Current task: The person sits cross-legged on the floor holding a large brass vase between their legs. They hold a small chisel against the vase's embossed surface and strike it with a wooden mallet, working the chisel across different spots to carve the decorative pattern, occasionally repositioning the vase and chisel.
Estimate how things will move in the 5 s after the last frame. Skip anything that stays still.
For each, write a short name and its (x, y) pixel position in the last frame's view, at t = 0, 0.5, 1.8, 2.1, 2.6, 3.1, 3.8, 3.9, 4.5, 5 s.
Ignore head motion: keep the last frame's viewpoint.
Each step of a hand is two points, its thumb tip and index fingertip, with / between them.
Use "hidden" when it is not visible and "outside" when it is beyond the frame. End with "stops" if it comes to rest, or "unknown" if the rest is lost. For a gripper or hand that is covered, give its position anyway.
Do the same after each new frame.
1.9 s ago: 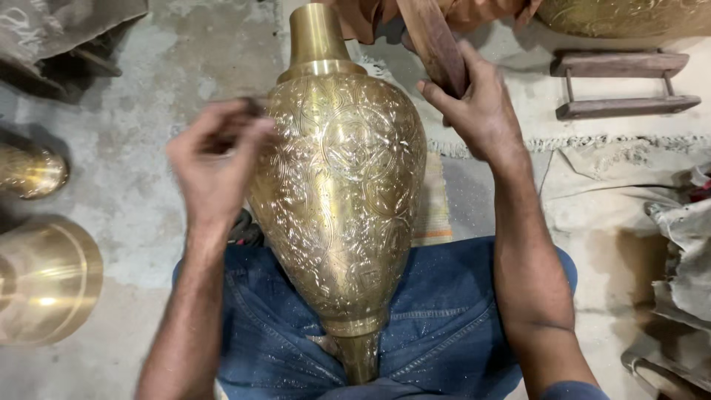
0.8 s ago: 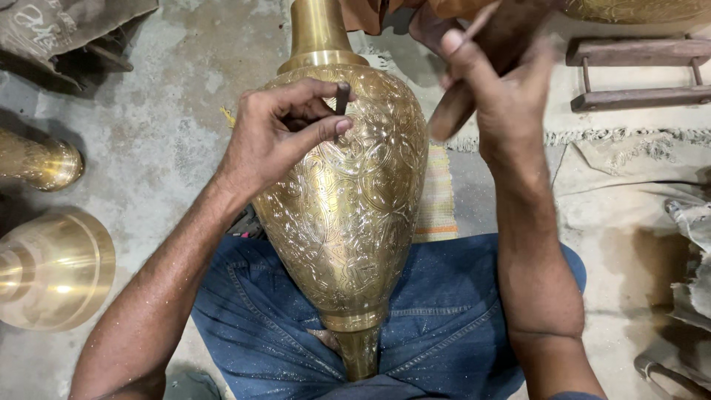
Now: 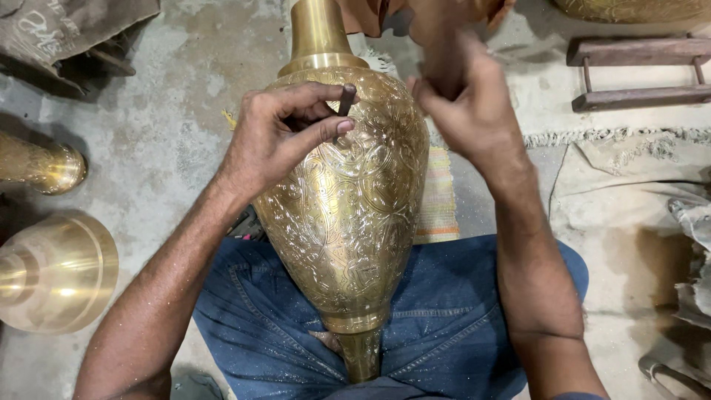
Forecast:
small dark metal chisel: (345, 102) (342, 100) (339, 102) (337, 106) (339, 100) (279, 58) (331, 60) (337, 64) stops
wooden block mallet: (447, 50) (402, 65) (418, 50) (383, 80) (389, 67) (399, 46) (413, 33) (410, 14) (393, 11) outside
left hand: (342, 130)/(342, 108) (339, 128)/(337, 104) (332, 129)/(337, 100) (332, 126)/(334, 107) (331, 126)/(335, 102) (295, 81)/(285, 53) (337, 73)/(330, 47) (340, 77)/(334, 49) (337, 78)/(331, 62) (337, 78)/(332, 58)
right hand: (420, 92)/(420, 71) (406, 81)/(418, 72) (401, 86)/(403, 77) (400, 69)/(413, 65) (402, 77)/(412, 65) (422, 71)/(421, 47) (429, 32)/(427, 6) (427, 23)/outside (389, 35)/outside (379, 30)/outside

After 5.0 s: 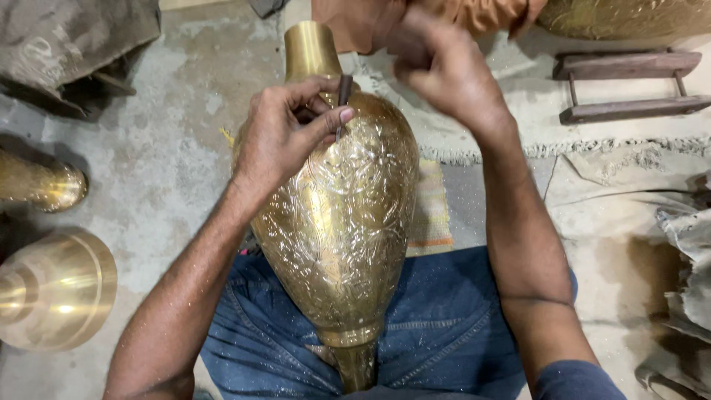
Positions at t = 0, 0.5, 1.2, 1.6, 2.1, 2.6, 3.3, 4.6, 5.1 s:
wooden block mallet: (400, 39) (404, 43) (383, 67) (393, 43) (412, 37) (392, 69) (389, 71) (390, 41) (400, 20)
left hand: (343, 116)/(338, 96) (343, 115)/(335, 96) (341, 117)/(336, 99) (335, 112)/(329, 86) (337, 113)/(330, 89) (336, 114)/(328, 89) (338, 116)/(329, 94) (334, 119)/(326, 92) (332, 117)/(326, 89)
right hand: (382, 71)/(379, 37) (387, 80)/(384, 52) (400, 78)/(398, 51) (398, 52)/(402, 16) (400, 79)/(401, 41) (405, 90)/(395, 43) (393, 99)/(386, 53) (396, 88)/(388, 53) (401, 82)/(395, 51)

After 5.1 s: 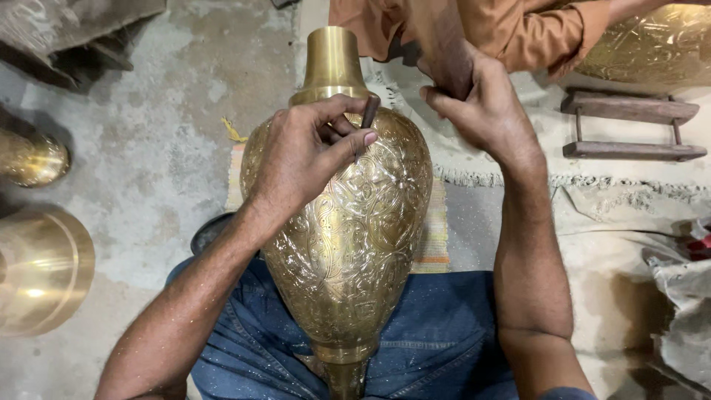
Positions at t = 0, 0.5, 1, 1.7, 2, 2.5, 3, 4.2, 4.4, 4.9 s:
small dark metal chisel: (368, 118) (364, 116) (364, 117) (360, 117) (358, 117) (355, 117) (355, 120) (351, 126) stops
wooden block mallet: (444, 50) (417, 58) (412, 92) (417, 77) (430, 69) (405, 97) (405, 93) (422, 63) (420, 65) (414, 68)
left hand: (367, 142)/(362, 111) (364, 136)/(360, 112) (363, 138)/(355, 117) (360, 139)/(351, 122) (358, 137)/(352, 112) (354, 137)/(347, 114) (355, 139)/(346, 117) (353, 146)/(344, 122) stops
right hand: (435, 110)/(434, 79) (423, 107)/(428, 83) (423, 111)/(420, 69) (421, 104)/(426, 75) (422, 116)/(424, 95) (420, 111)/(423, 81) (417, 105)/(414, 75) (416, 113)/(412, 85) (412, 113)/(413, 82) (411, 111)/(419, 85)

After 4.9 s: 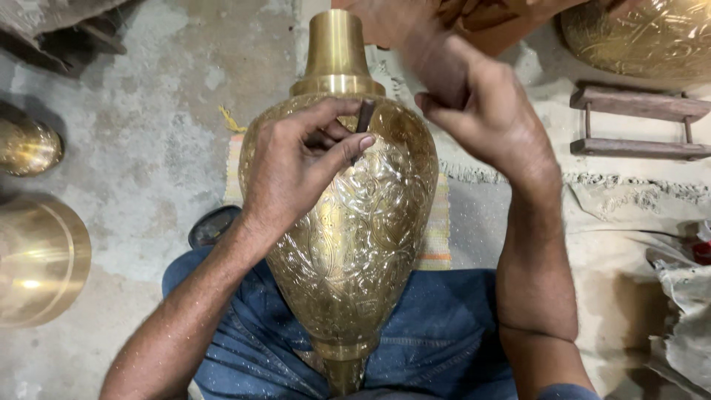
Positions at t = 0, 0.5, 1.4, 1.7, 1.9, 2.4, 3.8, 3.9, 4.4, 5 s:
small dark metal chisel: (363, 122) (361, 125) (359, 124) (358, 125) (357, 126) (354, 128) (353, 134) (352, 134) (351, 135) (205, 154)
wooden block mallet: (433, 58) (413, 100) (417, 87) (442, 58) (435, 61) (429, 61) (422, 69) (398, 99) (413, 82) (444, 109)
left hand: (363, 143)/(357, 112) (361, 142)/(354, 123) (357, 147)/(350, 128) (355, 148)/(350, 126) (357, 148)/(350, 125) (352, 151)/(343, 129) (351, 159)/(342, 139) (350, 159)/(341, 144) (349, 159)/(343, 139) (219, 139)/(211, 118)
right hand: (428, 104)/(437, 77) (435, 103)/(435, 84) (430, 101)/(432, 83) (432, 113)/(433, 75) (420, 116)/(423, 81) (429, 104)/(424, 88) (421, 119)/(417, 87) (414, 115)/(417, 88) (415, 114)/(419, 93) (430, 123)/(435, 124)

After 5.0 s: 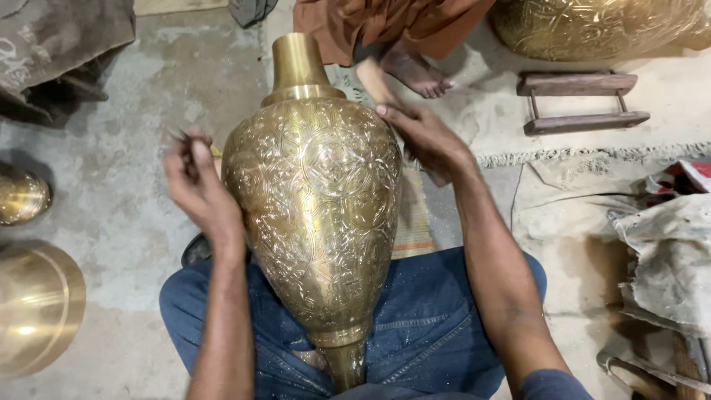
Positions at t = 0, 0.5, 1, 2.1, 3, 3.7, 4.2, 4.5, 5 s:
small dark metal chisel: (187, 150) (200, 163) (309, 105) (311, 107) stops
wooden block mallet: (389, 98) (380, 98) (378, 107) (362, 79) (375, 93) (372, 88) (375, 74) (391, 58) (374, 62)
left hand: (197, 135)/(189, 121) (209, 150)/(209, 144) (309, 121)/(302, 95) (312, 124)/(305, 105) (313, 123)/(308, 101) (316, 124)/(313, 101) (315, 123)/(311, 98) stops
right hand: (378, 109)/(386, 114) (368, 113)/(385, 129) (394, 128)/(394, 99) (376, 84)/(371, 56) (386, 105)/(380, 76) (382, 103)/(380, 75) (379, 102)/(381, 68) (385, 106)/(383, 91) (376, 109)/(372, 81)

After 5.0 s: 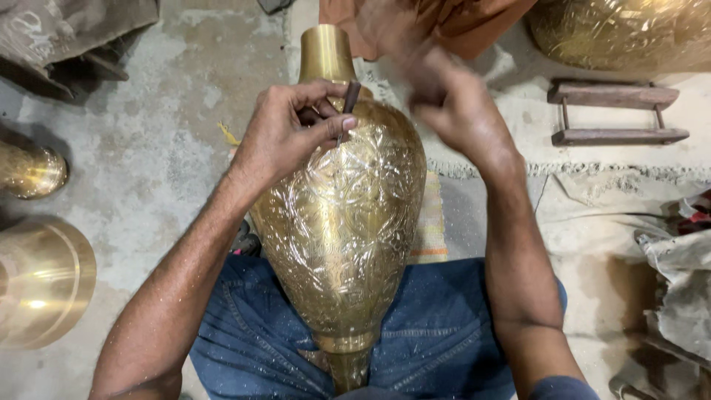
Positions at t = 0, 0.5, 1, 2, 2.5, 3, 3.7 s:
wooden block mallet: (413, 61) (408, 95) (417, 64) (409, 94) (416, 75) (403, 92) (403, 82)
right hand: (411, 112)/(410, 81) (420, 112)/(418, 85) (420, 96)/(423, 76) (417, 124)/(415, 85) (420, 95)/(426, 81) (419, 106)/(415, 68) (410, 103)/(413, 74)

